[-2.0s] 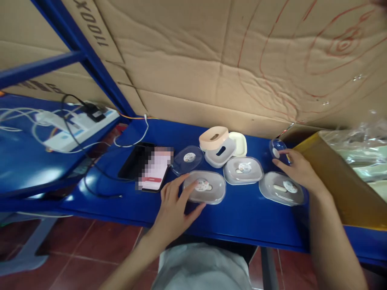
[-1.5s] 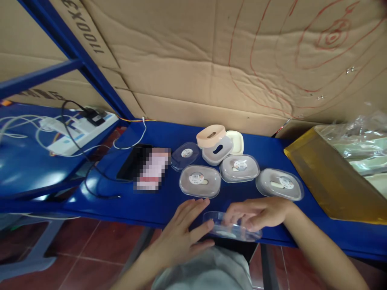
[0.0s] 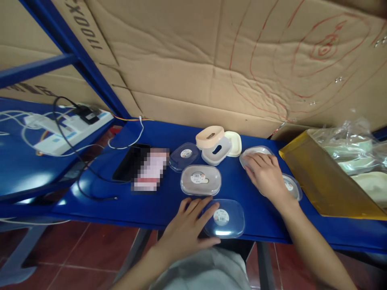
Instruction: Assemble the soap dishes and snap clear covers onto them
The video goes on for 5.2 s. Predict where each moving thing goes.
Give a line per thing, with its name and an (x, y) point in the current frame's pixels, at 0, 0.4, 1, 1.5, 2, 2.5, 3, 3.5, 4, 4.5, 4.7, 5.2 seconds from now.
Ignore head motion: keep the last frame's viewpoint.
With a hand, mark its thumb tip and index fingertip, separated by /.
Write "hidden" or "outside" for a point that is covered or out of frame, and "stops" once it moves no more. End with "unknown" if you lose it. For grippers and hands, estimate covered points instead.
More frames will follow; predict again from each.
clear plastic cover with sticker: (223, 218) (223, 218) (223, 218) (223, 218) (223, 218) (223, 218) (223, 218) (216, 221) (203, 188) (203, 185) (204, 186) (193, 185)
gray soap dish with clear cover: (201, 180) (201, 180) (201, 180) (201, 180) (201, 180) (201, 180) (201, 180) (201, 180) (203, 161) stops
gray slotted soap tray: (216, 150) (211, 151) (216, 144) (208, 149) (208, 149) (208, 149) (208, 149) (211, 157) (247, 174) (248, 186) (248, 189) (235, 206)
cream soap dish base: (233, 143) (233, 143) (233, 137) (232, 142) (230, 146) (232, 166) (240, 192) (239, 192) (239, 192) (240, 194) (240, 197) (236, 202)
left hand: (218, 241)/(217, 205) (218, 239)/(218, 205) (219, 240)/(217, 204) (219, 241)/(217, 204) (219, 240)/(217, 204) (217, 243)/(217, 206) (215, 243)/(218, 209) (210, 238)/(211, 208) (196, 201)/(198, 184) (205, 205)/(213, 196) (206, 204)/(214, 194) (211, 212)/(223, 203)
right hand: (243, 166)/(239, 159) (216, 158)/(209, 156) (226, 152)/(228, 137) (229, 153)/(230, 145) (222, 153)/(227, 147) (233, 177)/(230, 175) (254, 211)/(246, 202) (222, 163)/(216, 160) (251, 187)/(248, 178) (245, 202)/(240, 189) (245, 203)/(238, 193) (245, 194)/(237, 181)

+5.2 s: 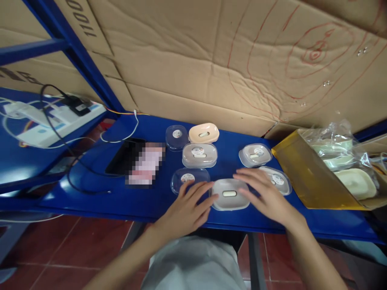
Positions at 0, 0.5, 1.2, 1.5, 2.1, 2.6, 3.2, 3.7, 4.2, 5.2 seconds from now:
clear plastic cover with sticker: (190, 180) (190, 180) (190, 180) (190, 180) (190, 180) (190, 180) (190, 180) (190, 180) (190, 180) (231, 199)
peach slotted soap tray: (204, 134) (204, 134) (230, 180) (228, 195) (228, 196) (230, 196) (234, 190) (237, 163) (224, 156) (233, 160)
gray slotted soap tray: (230, 194) (221, 196) (221, 199) hidden hidden hidden (225, 206) (226, 199) (225, 199) (230, 201)
left hand: (206, 206)/(218, 197) (216, 214)/(216, 209) (214, 209)/(216, 188) (214, 209)/(218, 190) (215, 208)/(217, 194) (216, 209)/(219, 192) (215, 207)/(215, 194) (216, 211)/(216, 203) (217, 212)/(217, 202) (234, 221)/(232, 190)
right hand: (239, 188)/(231, 176) (213, 142)/(207, 137) (244, 199)/(240, 191) (240, 214)/(235, 205) (236, 215)/(232, 206) (238, 216)/(234, 208) (242, 208)/(238, 205) (238, 174)/(239, 171) (216, 166)/(214, 152) (240, 217)/(239, 195)

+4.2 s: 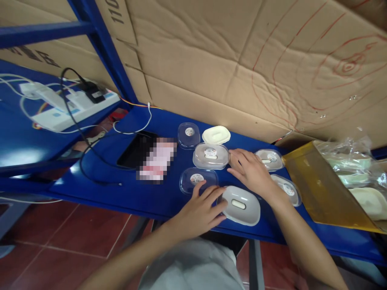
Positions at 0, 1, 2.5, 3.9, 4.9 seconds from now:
clear plastic cover with sticker: (199, 180) (241, 204) (241, 204) (241, 180) hidden
peach slotted soap tray: (238, 160) (246, 165) (246, 165) (250, 164) (243, 167)
gray slotted soap tray: (239, 205) (247, 209) (247, 209) (259, 190) (258, 175)
left hand: (226, 216)/(226, 205) (244, 227)/(244, 196) (239, 222)/(246, 200) (240, 193)/(241, 179) (221, 147)/(223, 127)
right hand: (228, 169)/(228, 154) (248, 224)/(250, 201) (245, 223)/(255, 205) (254, 171)/(251, 168) (237, 186)/(239, 179)

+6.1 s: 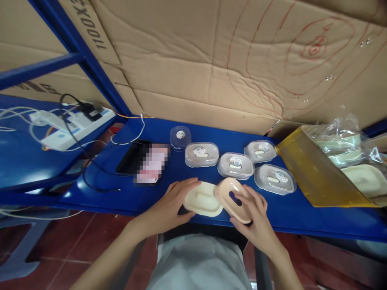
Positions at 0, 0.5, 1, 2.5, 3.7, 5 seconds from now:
clear plastic cover with sticker: (180, 138) (180, 138) (180, 138) (222, 183) (217, 190) (216, 188)
peach slotted soap tray: (235, 199) (233, 187) (215, 194) (219, 192) (217, 194) (215, 191)
cream soap dish base: (203, 199) (194, 200) (214, 208) hidden hidden hidden
left hand: (188, 210)/(200, 184) (180, 213)/(190, 186) (205, 211)/(208, 181) (214, 195)/(227, 170) (209, 207)/(221, 185) (213, 209)/(223, 186)
right hand: (234, 216)/(236, 197) (240, 202)/(247, 181) (223, 212)/(225, 188) (228, 212)/(244, 188) (226, 210)/(229, 192) (226, 208)/(227, 189)

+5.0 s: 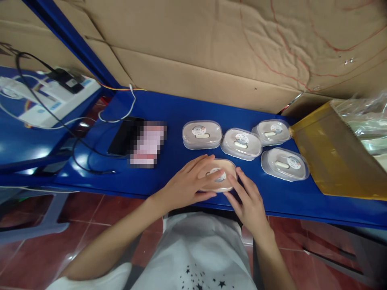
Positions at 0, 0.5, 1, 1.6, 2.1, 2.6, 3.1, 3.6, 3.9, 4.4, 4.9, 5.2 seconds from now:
clear plastic cover with sticker: (241, 143) (241, 143) (241, 143) (241, 143) (241, 143) (241, 143) (241, 143) (238, 141) (233, 132) (238, 127) stops
clear plastic cover with sticker: (217, 173) (217, 170) (216, 170) (211, 165) (205, 147) (202, 122) (203, 122) (202, 120) (202, 121) (204, 123) (209, 114) (215, 117)
peach slotted soap tray: (216, 176) (216, 174) (216, 175) (211, 168) (205, 151) (202, 126) (203, 125) (202, 124) (201, 125) (203, 127) (203, 128) (204, 129)
gray slotted soap tray: (241, 145) (241, 145) (241, 145) (241, 145) (241, 145) (241, 145) (241, 145) (239, 144) (229, 155) (226, 153) (228, 148) (228, 148)
left hand: (213, 194)/(226, 171) (214, 190)/(223, 168) (217, 188)/(224, 160) (207, 184)/(217, 163) (200, 161)/(208, 141) (195, 135)/(201, 120) (205, 138)/(211, 122) (202, 133)/(203, 118) (201, 132)/(200, 117) (196, 127)/(193, 119) (201, 128)/(196, 116) (210, 126)/(207, 113)
right hand: (227, 192)/(230, 175) (230, 189)/(234, 170) (230, 191)/(239, 169) (229, 191)/(232, 169) (229, 191)/(231, 171) (228, 191)/(228, 173) (244, 184)/(245, 167) (240, 153)/(237, 133) (238, 145)/(235, 132) (226, 170)/(220, 149) (233, 162)/(224, 154) (228, 160)/(221, 153)

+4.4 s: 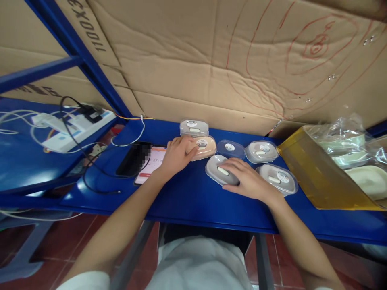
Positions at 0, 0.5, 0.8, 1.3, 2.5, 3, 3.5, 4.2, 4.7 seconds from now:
clear plastic cover with sticker: (203, 145) (207, 138) (212, 140) (226, 134) hidden hidden hidden hidden hidden
peach slotted soap tray: (202, 148) (202, 149) (203, 151) (203, 147) (219, 134) (225, 131) stops
gray slotted soap tray: (223, 171) (224, 166) (224, 167) (225, 164) (242, 152) stops
left hand: (196, 149)/(194, 142) (200, 150)/(196, 140) (208, 148)/(205, 137) (204, 160)/(204, 151) (214, 145)/(218, 141) (192, 137)/(198, 123) (195, 134)/(192, 125) (197, 139)/(199, 137) (197, 143)/(201, 140)
right hand: (224, 187)/(217, 167) (229, 179)/(221, 172) (225, 178)/(218, 171) (223, 176)/(216, 168) (259, 151)/(256, 143) (265, 157)/(264, 147) (262, 163)/(263, 145) (268, 146)/(268, 143) (262, 155)/(259, 154)

